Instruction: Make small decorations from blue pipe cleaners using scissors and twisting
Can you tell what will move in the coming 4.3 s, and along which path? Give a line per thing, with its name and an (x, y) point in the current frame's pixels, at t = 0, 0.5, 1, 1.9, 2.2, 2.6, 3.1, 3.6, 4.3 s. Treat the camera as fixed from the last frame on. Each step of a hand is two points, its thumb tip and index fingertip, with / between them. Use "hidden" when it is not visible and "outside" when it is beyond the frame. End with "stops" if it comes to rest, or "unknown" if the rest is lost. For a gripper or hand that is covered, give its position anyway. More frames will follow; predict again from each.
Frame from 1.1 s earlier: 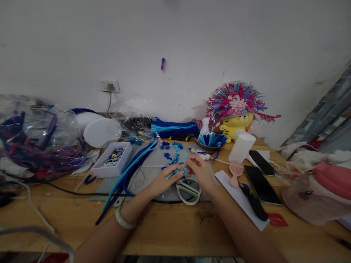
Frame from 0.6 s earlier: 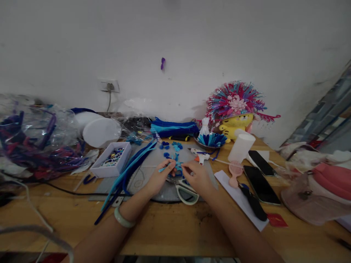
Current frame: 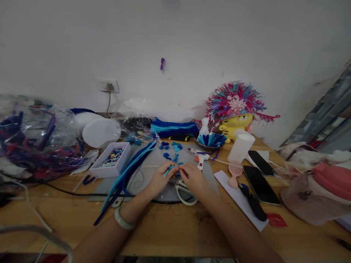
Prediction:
short light blue pipe cleaner piece: (168, 171) (165, 165) (173, 169) (172, 172) (174, 176) (175, 174) (176, 175) (173, 174) (173, 174)
left hand: (178, 167)/(178, 171) (175, 163)/(174, 163) (179, 167)/(177, 167) (177, 174)/(177, 175) (171, 178)/(175, 178) (173, 174)/(173, 176) (174, 173)/(172, 174) (167, 168)/(166, 170) (169, 166)/(170, 166)
right hand: (181, 170)/(178, 172) (183, 167)/(179, 167) (183, 172)/(179, 171) (179, 181)/(176, 180) (178, 184)/(177, 184) (178, 180)/(177, 181) (179, 180)/(179, 181) (179, 183)/(181, 182) (178, 179)/(177, 178)

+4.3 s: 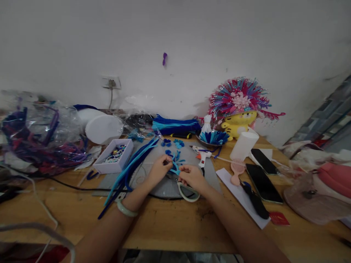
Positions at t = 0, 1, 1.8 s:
left hand: (171, 163)/(172, 163) (179, 166)/(180, 167) (179, 171)/(181, 172)
right hand: (180, 175)/(179, 175) (182, 165)/(182, 164) (182, 167)/(181, 168)

